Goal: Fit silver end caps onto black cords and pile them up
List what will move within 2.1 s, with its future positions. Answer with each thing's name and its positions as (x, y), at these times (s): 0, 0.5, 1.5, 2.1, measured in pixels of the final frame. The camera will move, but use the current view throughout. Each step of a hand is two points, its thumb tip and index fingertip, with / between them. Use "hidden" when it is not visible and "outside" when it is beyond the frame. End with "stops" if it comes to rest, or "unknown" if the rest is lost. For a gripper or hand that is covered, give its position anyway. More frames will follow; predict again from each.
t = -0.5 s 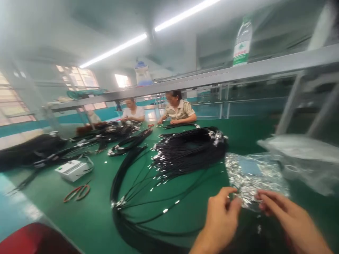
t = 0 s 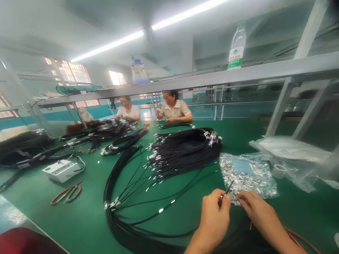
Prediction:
black cord: (226, 193) (229, 196) (236, 202) (235, 206)
left hand: (227, 196)/(234, 205) (229, 202)/(233, 203) (232, 207)/(239, 215) (232, 210)/(238, 218)

